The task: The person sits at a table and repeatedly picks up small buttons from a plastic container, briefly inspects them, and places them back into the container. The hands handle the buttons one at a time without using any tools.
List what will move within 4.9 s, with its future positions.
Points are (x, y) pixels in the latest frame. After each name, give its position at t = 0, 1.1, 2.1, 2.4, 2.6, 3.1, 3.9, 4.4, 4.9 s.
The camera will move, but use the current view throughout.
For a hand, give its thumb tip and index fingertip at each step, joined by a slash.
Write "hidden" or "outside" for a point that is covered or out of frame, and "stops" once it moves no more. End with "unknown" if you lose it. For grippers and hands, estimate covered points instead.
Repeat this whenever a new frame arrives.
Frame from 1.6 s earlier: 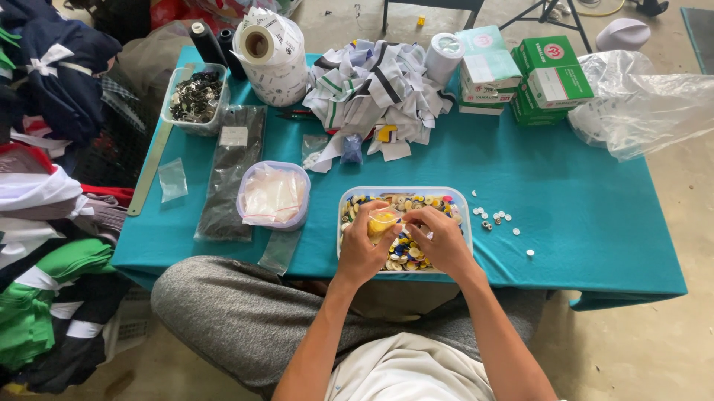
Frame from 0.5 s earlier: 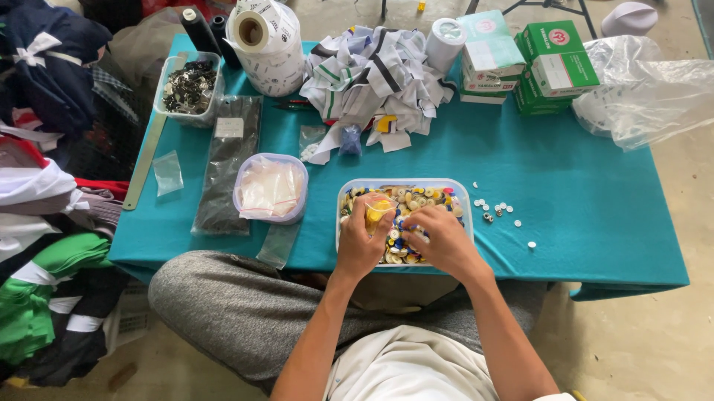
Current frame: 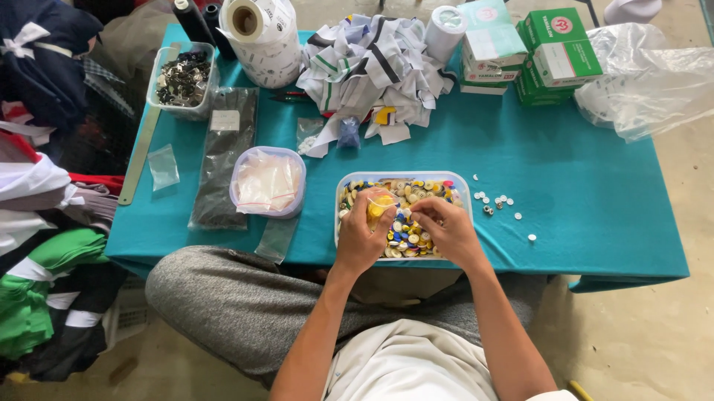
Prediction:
small clear bag of yellow buttons: (379, 205) (380, 207) (379, 206) (379, 206) (378, 206) (378, 207) (379, 209) (381, 214) (390, 222)
left hand: (395, 206)/(382, 192) (397, 206)/(383, 192) (395, 206)/(382, 194) (394, 207)/(382, 195) (394, 207)/(383, 195) (395, 207)/(382, 194) (396, 206)/(388, 200) (401, 210)/(391, 206) (408, 224)/(400, 219)
right hand: (413, 216)/(411, 210) (401, 233)/(405, 229) (421, 210)/(420, 200) (421, 213)/(420, 198) (421, 215)/(420, 200) (426, 209)/(423, 198) (414, 219)/(405, 214) (416, 217)/(406, 211) (404, 217)/(404, 210)

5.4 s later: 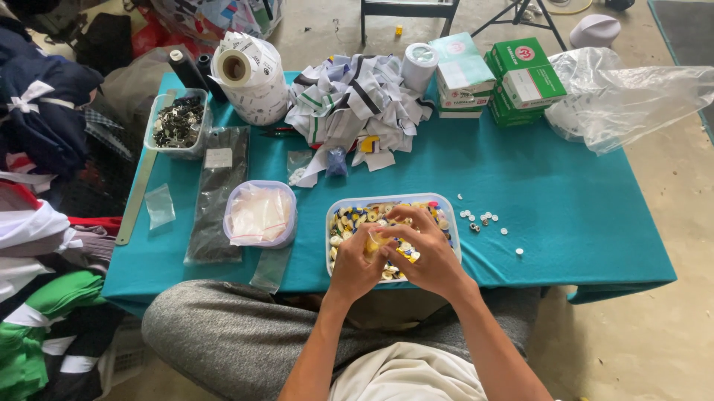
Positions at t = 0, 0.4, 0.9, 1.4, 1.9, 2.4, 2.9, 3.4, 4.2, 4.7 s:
left hand: (393, 242)/(385, 235) (399, 249)/(389, 232) (386, 235)/(380, 223) (386, 235)/(378, 227) (386, 237)/(379, 225) (390, 239)/(379, 223) (386, 236)/(380, 230) stops
right hand: (386, 246)/(375, 235) (397, 233)/(389, 224) (391, 257)/(385, 244) (395, 253)/(389, 251) (395, 254)/(387, 250) (395, 252)/(388, 249) (397, 252)/(387, 248) (405, 242)/(394, 233) (410, 234)/(403, 231) (420, 220)/(405, 216)

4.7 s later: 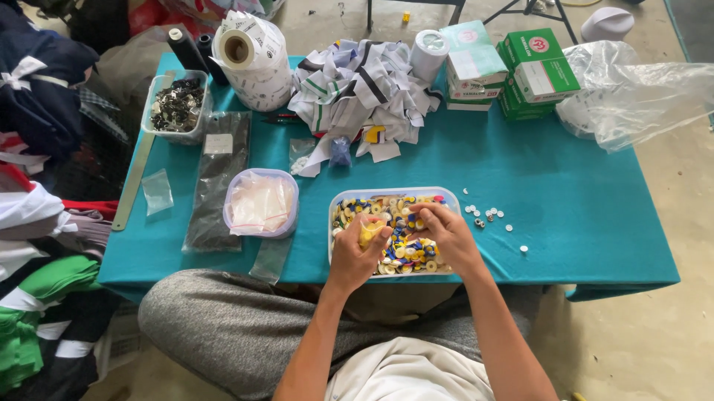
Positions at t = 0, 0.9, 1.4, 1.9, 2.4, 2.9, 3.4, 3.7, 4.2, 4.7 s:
small clear bag of yellow buttons: (370, 231) (372, 234) (370, 233) (371, 232) (371, 232) (384, 240) (380, 240) stops
left hand: (389, 227)/(382, 228) (390, 232)/(382, 234) (391, 230)/(382, 235) (392, 229)/(381, 234) (392, 230)/(382, 234) (407, 242)/(394, 239) (403, 240)/(392, 236) (401, 238)/(390, 236) stops
right hand: (424, 212)/(410, 207) (429, 204)/(416, 203) (432, 219)/(418, 208) (435, 237)/(431, 234) (430, 217)/(420, 210) (397, 231)/(387, 219) (420, 220)/(410, 208) (420, 220)/(415, 214) (421, 234)/(421, 225) (434, 229)/(429, 225)

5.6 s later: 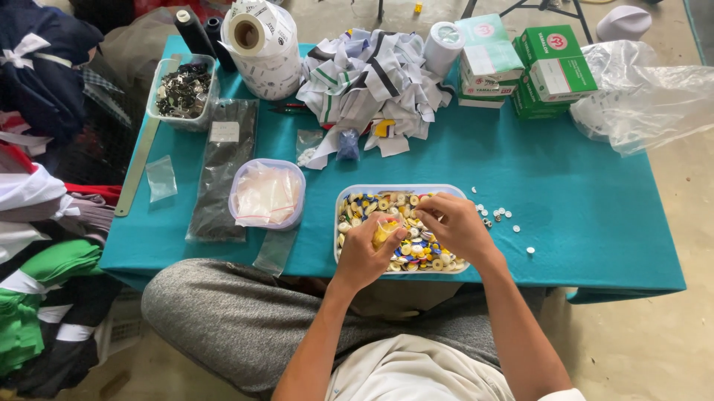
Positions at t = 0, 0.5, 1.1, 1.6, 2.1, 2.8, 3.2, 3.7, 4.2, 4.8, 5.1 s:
small clear bag of yellow buttons: (385, 232) (391, 239) (397, 234) (400, 234) (395, 232) (390, 226) (385, 222) stops
left hand: (406, 229)/(397, 226) (415, 241)/(406, 235) (411, 244)/(406, 230) (409, 247)/(407, 226) (409, 243)/(407, 230) (408, 232)/(400, 226) (399, 226)/(393, 222) stops
right hand: (419, 213)/(413, 210) (409, 234)/(398, 224) (419, 235)/(403, 228) (423, 232)/(402, 222) (417, 234)/(399, 222) (411, 244)/(401, 227) (421, 229)/(409, 222) (426, 226)/(418, 216) (436, 215)/(423, 205) (428, 220)/(423, 209) (416, 250)/(406, 231)

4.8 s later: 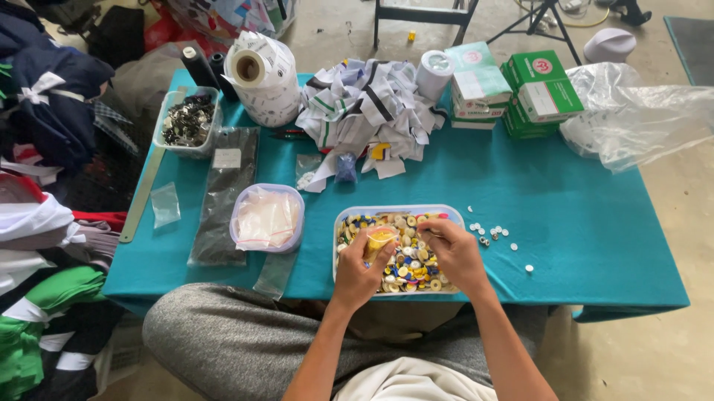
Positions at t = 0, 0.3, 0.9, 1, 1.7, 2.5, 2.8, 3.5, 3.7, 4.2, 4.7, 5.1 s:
small clear bag of yellow buttons: (379, 239) (379, 239) (380, 239) (379, 238) (379, 236) (373, 237) (373, 237) (375, 238) (375, 237) (385, 248) (383, 245) (365, 235)
left hand: (394, 241)/(387, 239) (395, 241)/(389, 239) (395, 240)/(387, 241) (395, 240)/(387, 240) (397, 242)/(385, 239) (390, 238)/(382, 238) (387, 237)/(384, 238) (390, 238)/(385, 237) (389, 238)/(384, 237) (405, 250)/(393, 246) (401, 248)/(394, 244) (380, 232)/(376, 229)
right hand: (424, 235)/(418, 224) (413, 264)/(403, 245) (414, 244)/(403, 235) (416, 243)/(404, 233) (423, 238)/(414, 232) (434, 230)/(422, 221) (423, 254)/(412, 244) (409, 248)/(414, 247) (411, 245)/(415, 245) (409, 239)/(408, 227) (415, 230)/(407, 222) (402, 253)/(395, 244)

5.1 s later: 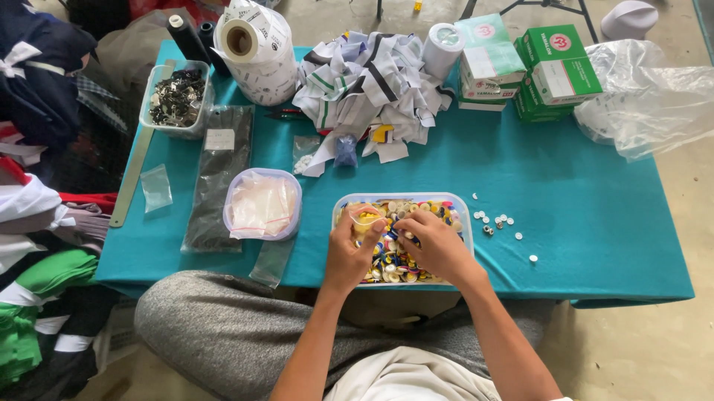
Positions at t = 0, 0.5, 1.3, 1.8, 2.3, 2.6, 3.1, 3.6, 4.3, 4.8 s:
small clear bag of yellow buttons: (365, 222) (363, 229) (366, 235) (379, 247) (376, 251) (371, 241) (365, 245) (362, 240) stops
blue button: hidden hidden (406, 227) (388, 235) hidden hidden hidden hidden hidden hidden
left hand: (381, 219)/(377, 215) (378, 222)/(375, 220) (383, 234)/(379, 228) (400, 249)/(393, 243) (402, 252)/(396, 244) (387, 240)/(385, 240) (385, 240)/(378, 240) (375, 233)/(377, 232) (381, 238)/(377, 231) (375, 236)/(378, 226)
right hand: (402, 239)/(395, 229) (387, 232)/(395, 232) (410, 226)/(404, 223) (399, 236)/(385, 229) (395, 238)/(384, 234) (400, 239)/(392, 226) (395, 249)/(391, 245) (378, 252)/(375, 242) (398, 238)/(392, 237) (401, 241)/(393, 243)

